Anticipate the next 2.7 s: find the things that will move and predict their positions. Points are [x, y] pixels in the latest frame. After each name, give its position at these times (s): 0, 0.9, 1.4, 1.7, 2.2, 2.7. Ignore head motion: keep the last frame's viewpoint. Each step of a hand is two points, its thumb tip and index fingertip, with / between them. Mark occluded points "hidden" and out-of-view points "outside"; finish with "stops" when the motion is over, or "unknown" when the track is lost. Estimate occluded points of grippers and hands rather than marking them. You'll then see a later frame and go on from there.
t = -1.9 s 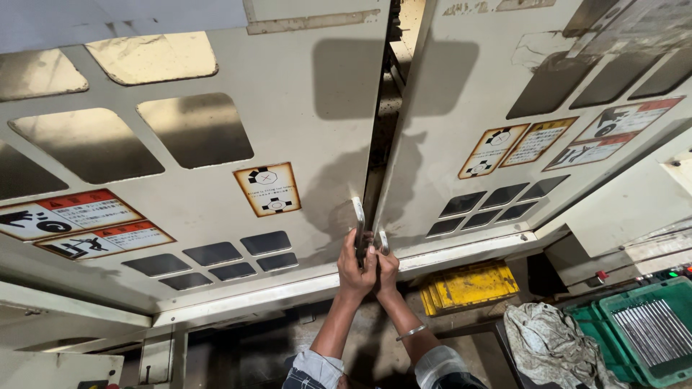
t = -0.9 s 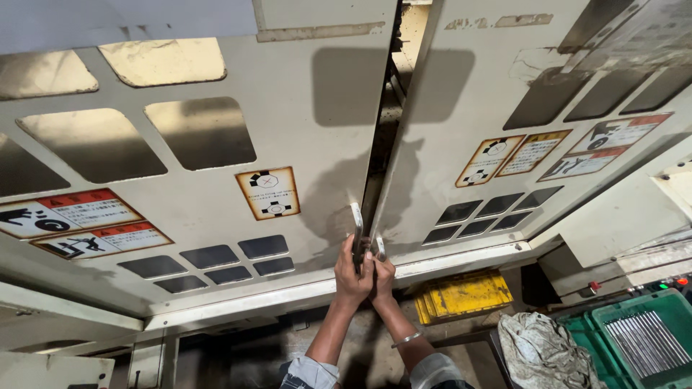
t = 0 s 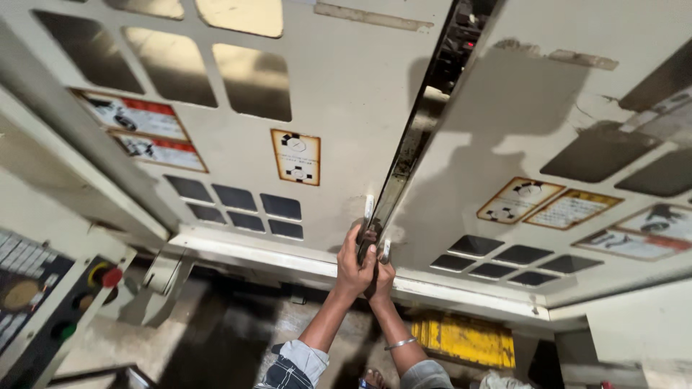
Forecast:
right hand: [363, 259]/[364, 256] [370, 271]/[372, 266] [372, 271]/[369, 265] [370, 269]/[368, 261] [366, 264]/[367, 261] [367, 263]/[366, 255]

